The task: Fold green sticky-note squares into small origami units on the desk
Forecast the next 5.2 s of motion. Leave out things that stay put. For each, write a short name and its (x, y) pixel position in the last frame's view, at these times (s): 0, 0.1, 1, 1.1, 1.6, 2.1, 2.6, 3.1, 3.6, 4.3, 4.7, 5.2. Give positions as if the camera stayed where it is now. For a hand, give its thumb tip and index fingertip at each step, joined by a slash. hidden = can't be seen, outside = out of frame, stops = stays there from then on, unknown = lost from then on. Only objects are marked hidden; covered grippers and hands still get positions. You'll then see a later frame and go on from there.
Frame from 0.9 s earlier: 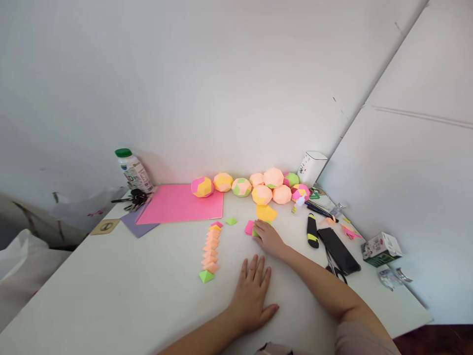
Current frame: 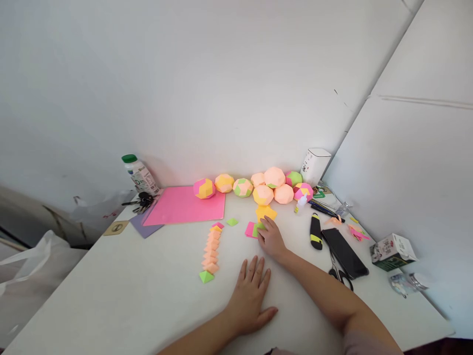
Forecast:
green sticky-note square: (259, 228) (258, 229) (251, 257) (253, 259) (254, 260) (251, 261) (249, 263) (251, 254) (251, 256) stops
right hand: (260, 233)/(256, 235) (259, 234)/(256, 239) (258, 258)/(259, 264) (260, 253)/(258, 262) (256, 254)/(257, 255) (257, 260)/(257, 261) (254, 274)/(252, 274) (255, 256)/(256, 261) (256, 254)/(256, 248) (256, 254)/(258, 259) stops

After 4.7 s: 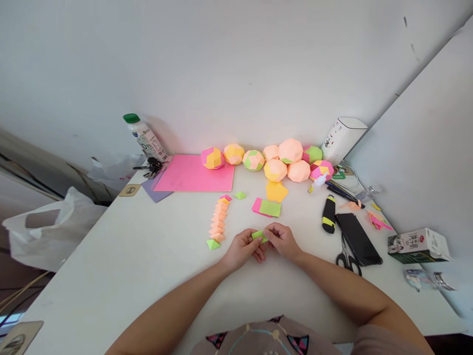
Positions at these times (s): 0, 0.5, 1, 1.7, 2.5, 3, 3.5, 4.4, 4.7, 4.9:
right hand: (264, 232)/(266, 236) (265, 231)/(266, 236) (265, 231)/(266, 236) (264, 233)/(267, 234) (265, 244)/(262, 230) (263, 242)/(260, 228) (263, 241)/(262, 227) (265, 239)/(263, 226) (269, 231)/(268, 222) (265, 232)/(265, 230)

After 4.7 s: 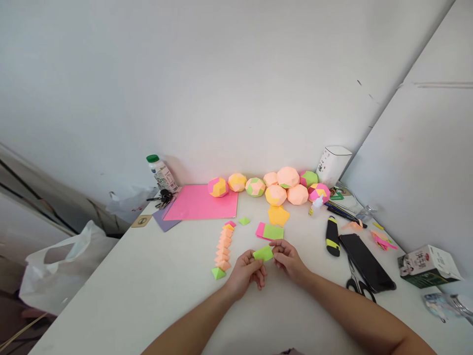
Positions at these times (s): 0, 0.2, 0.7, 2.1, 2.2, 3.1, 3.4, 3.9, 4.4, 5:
green sticky-note square: (263, 253) (263, 253) (264, 255) (264, 262) (264, 263) (261, 253) stops
right hand: (273, 255)/(271, 246) (269, 256)/(268, 255) (269, 254)/(272, 260) (266, 260)/(263, 258) (266, 258)/(263, 260) (266, 267)/(263, 262) (266, 262)/(266, 266) (268, 257)/(269, 261) stops

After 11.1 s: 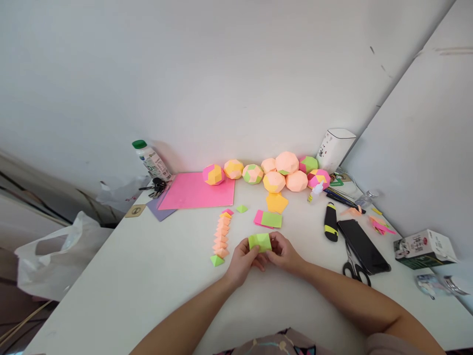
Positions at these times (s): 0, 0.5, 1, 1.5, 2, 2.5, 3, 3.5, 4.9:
left hand: (262, 244)/(261, 244) (257, 240)/(259, 243) (259, 240)/(259, 246) (260, 243)/(262, 246) (266, 247)/(263, 250) (267, 247)/(263, 250) (264, 245)/(261, 247) (265, 245)/(262, 248) (265, 249)/(261, 254)
right hand: (266, 253)/(264, 244) (266, 256)/(259, 245) (264, 255)/(259, 243) (266, 245)/(267, 252) (266, 245)/(267, 249) (267, 245)/(265, 246) (266, 245)/(267, 231) (265, 244)/(267, 250) (266, 246)/(267, 252)

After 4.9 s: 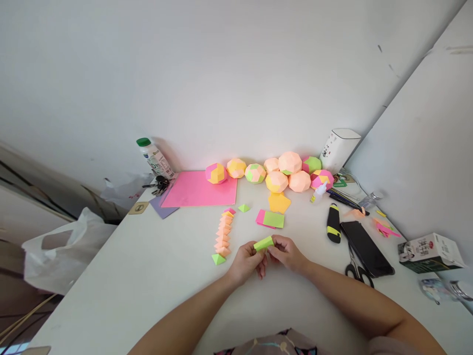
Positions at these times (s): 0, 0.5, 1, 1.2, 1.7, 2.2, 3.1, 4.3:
left hand: (267, 248)/(263, 253) (263, 249)/(259, 252) (263, 245)/(258, 253) (262, 243)/(253, 247) (261, 243)/(256, 244) (260, 242)/(263, 238) (263, 245)/(258, 253) (265, 250)/(267, 239)
right hand: (268, 246)/(269, 252) (271, 243)/(274, 249) (271, 242)/(273, 249) (271, 242)/(274, 249) (275, 243)/(276, 243) (270, 242)/(267, 238) (265, 248)/(273, 247) (268, 248)/(268, 250)

